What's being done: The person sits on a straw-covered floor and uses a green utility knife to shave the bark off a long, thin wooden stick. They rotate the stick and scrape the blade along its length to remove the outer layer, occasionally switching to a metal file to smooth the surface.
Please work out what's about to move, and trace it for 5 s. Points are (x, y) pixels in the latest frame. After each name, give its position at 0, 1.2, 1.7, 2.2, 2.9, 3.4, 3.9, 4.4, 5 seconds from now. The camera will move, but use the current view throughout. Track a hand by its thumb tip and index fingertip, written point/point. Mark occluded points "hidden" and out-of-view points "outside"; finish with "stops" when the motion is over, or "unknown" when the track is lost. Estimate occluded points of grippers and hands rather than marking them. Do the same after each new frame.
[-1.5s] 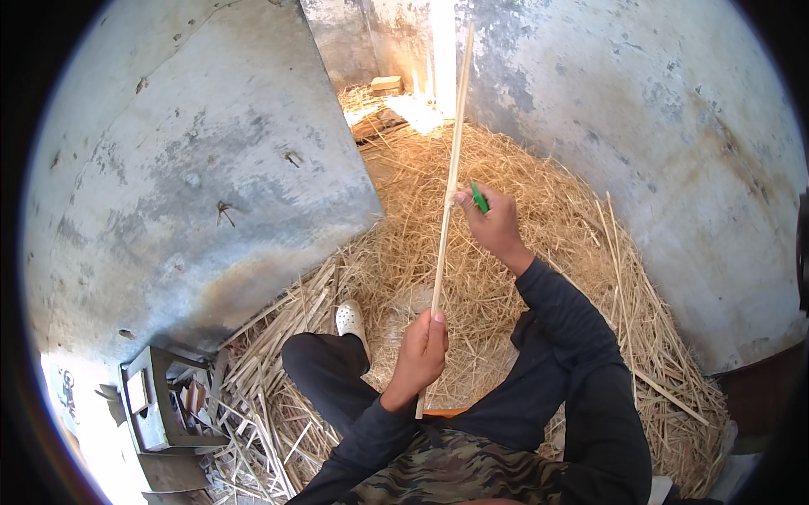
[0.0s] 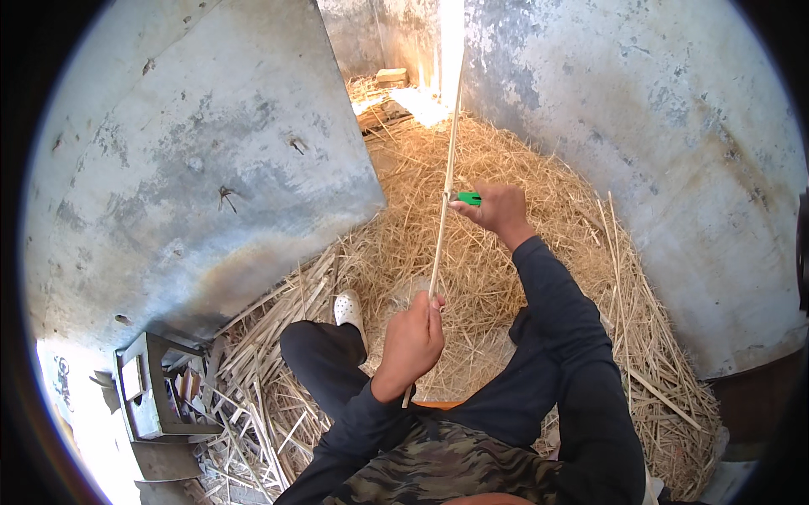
long thin wooden stick: (446, 198) (436, 171) (454, 207) (459, 223) (462, 181) (448, 215) (431, 217) (433, 230) (393, 219)
green utility knife: (470, 198) (446, 255) (474, 202) (477, 220) (484, 238) (467, 214) (475, 254) (441, 255) (534, 210)
left hand: (436, 303)/(438, 303) (428, 289)/(431, 305) (441, 304)/(439, 322) (437, 321)/(436, 339) (442, 321)/(451, 337) (424, 337)/(426, 343) (418, 345)/(426, 349) (418, 357)/(425, 359) (384, 374)/(403, 378)
right hand: (448, 209)/(485, 205) (427, 275)/(465, 254) (455, 219)/(488, 206) (465, 238)/(492, 210) (462, 257)/(495, 242) (450, 232)/(484, 212) (446, 251)/(461, 231) (439, 246)/(447, 241) (529, 216)/(535, 218)

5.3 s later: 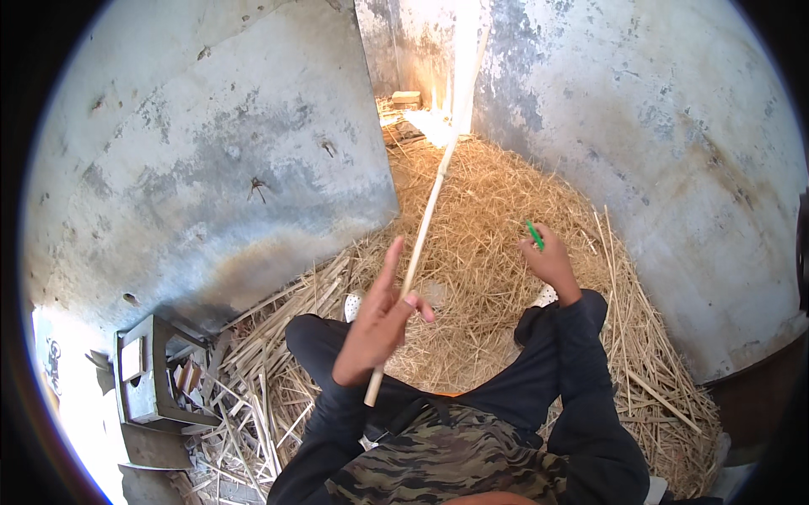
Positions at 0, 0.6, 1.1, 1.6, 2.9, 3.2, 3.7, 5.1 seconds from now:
long thin wooden stick: (441, 174) (426, 92) (439, 161) (441, 180) (416, 192) (404, 191) (406, 180) (421, 182)
green utility knife: (536, 236) (620, 320) hidden hidden hidden hidden hidden hidden
long metal machete blade with handle: (614, 392) (614, 392) (614, 392) (594, 420) (606, 341) (492, 251) (429, 233) (439, 216)
left hand: (413, 282)/(435, 272) outside (418, 18)/(438, 47) (419, 58)/(438, 90) (398, 86)/(411, 99) (368, 88)/(380, 109) (375, 84)/(388, 107) (408, 80)/(420, 103)
right hand: (524, 241)/(528, 233) (607, 314)/(607, 316) (524, 408)/(532, 406) (551, 445)/(571, 446) (570, 386)/(570, 390) (489, 321)/(492, 323) (434, 316)/(440, 318) (443, 311)/(445, 311)

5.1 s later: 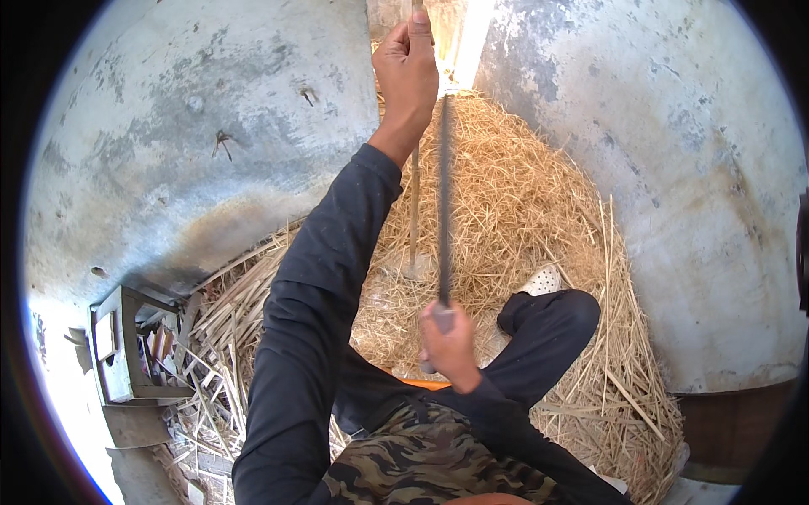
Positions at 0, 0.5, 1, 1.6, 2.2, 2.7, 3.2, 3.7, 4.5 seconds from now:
long thin wooden stick: (416, 158) (409, 155) (401, 148) (393, 153) (403, 155) (408, 153) (414, 158) (398, 152) (382, 151)
long metal machete blade with handle: (444, 234) (482, 240) (447, 254) (435, 250) (441, 246) (431, 257) (427, 231) (420, 254) (409, 262)
left hand: (414, 19)/(426, 51) (405, 17)/(418, 48) (392, 13)/(403, 43) (385, 18)/(398, 47) (398, 19)/(410, 52) (400, 6)/(412, 39) (420, 17)/(430, 45) (381, 11)/(393, 43) (354, 16)/(369, 44)
right hand: (427, 312)/(430, 311) (452, 322)/(450, 324) (450, 326)/(450, 324) (418, 322)/(421, 321) (433, 322)/(429, 318) (429, 317)/(428, 309) (408, 299)/(409, 290) (408, 306)/(408, 300) (403, 316)/(406, 314)

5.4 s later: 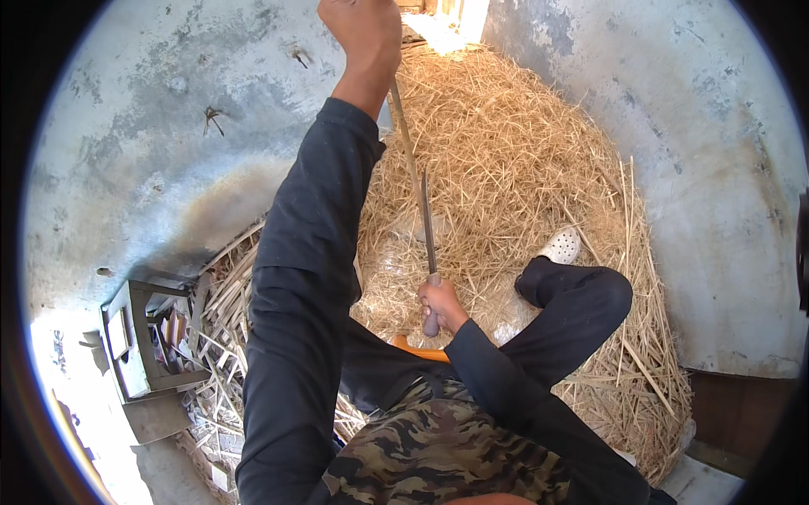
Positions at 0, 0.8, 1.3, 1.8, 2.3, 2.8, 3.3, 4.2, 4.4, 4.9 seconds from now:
long thin wooden stick: (402, 120) (397, 128) (390, 135) (386, 129) (379, 116) (395, 112) (404, 94) (411, 112) (407, 111) (406, 107)
long metal machete blade with handle: (430, 246) (440, 263) (440, 280) (410, 201) (395, 182) (417, 174) (421, 180) (443, 175) (456, 247) (453, 182)
left hand: outside outside outside outside/(300, 15) outside/(295, 19) outside/(324, 15) outside/(333, 21) outside/(339, 12) outside/(335, 9) outside/(345, 10)
right hand: (419, 292)/(422, 291) (431, 299)/(433, 299) (438, 308)/(441, 306) (404, 275)/(405, 269) (391, 267)/(394, 251) (414, 268)/(417, 257) (415, 287)/(417, 275) (435, 300)/(436, 283) (450, 308)/(453, 294) (441, 288)/(441, 273)

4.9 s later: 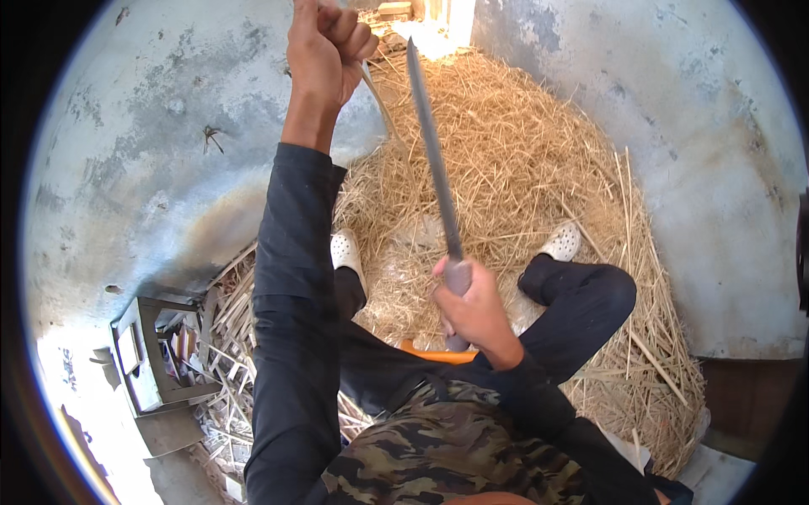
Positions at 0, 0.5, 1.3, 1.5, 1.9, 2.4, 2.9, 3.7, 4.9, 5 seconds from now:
long thin wooden stick: (388, 119) (401, 121) (388, 125) (389, 124) (388, 138) (386, 128) (379, 118) (366, 134) (302, 118) (285, 135)
long metal machete blade with handle: (441, 187) (466, 189) (427, 225) (421, 215) (420, 256) (386, 213) (405, 209) (425, 264) (446, 283) (461, 275)
left hand: outside/(325, 33) outside/(338, 31) outside/(334, 31) outside/(344, 32) outside/(328, 31) (247, 25)/(290, 50) (230, 41)/(279, 64) (222, 43)/(266, 70) (266, 67)/(291, 95) (288, 119)/(309, 141)
right hand: (436, 290)/(435, 276) (450, 301)/(449, 287) (425, 308)/(426, 294) (421, 307)/(421, 291) (413, 311)/(414, 306) (379, 295)/(381, 280) (398, 290)/(400, 280) (412, 297)/(412, 298) (440, 303)/(444, 304) (452, 296)/(455, 295)

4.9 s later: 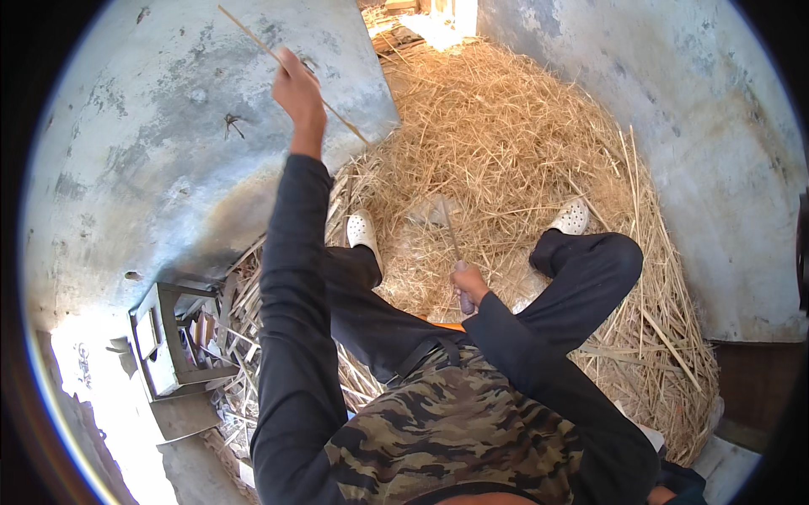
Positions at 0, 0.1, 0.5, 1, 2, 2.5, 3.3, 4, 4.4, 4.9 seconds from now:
long thin wooden stick: (316, 97) (301, 114) (289, 152) (351, 133) (379, 140) (381, 147) (383, 159) (426, 156) (424, 139) (477, 84)
green utility knife: hidden hidden hidden hidden hidden hidden (585, 316) (545, 119) (526, 63) (525, 36)
long metal machete blade with handle: (454, 244) (466, 231) (657, 194) (621, 355) (625, 352) (625, 352) (625, 352) (625, 352) hidden hidden
left hand: (282, 54)/(305, 78) (303, 100)/(322, 119) (237, 158)/(284, 156) (238, 183)/(291, 162) (245, 206)/(290, 195) unknown
right hand: (453, 275)/(456, 276) (463, 265)/(466, 265) (629, 258)/(632, 248) (590, 373)/(596, 375) (528, 360)/(537, 361) (513, 341)/(523, 339) (581, 328)/(573, 335) (506, 128)/(494, 135) (483, 78)/(484, 93) (495, 53)/(495, 61)

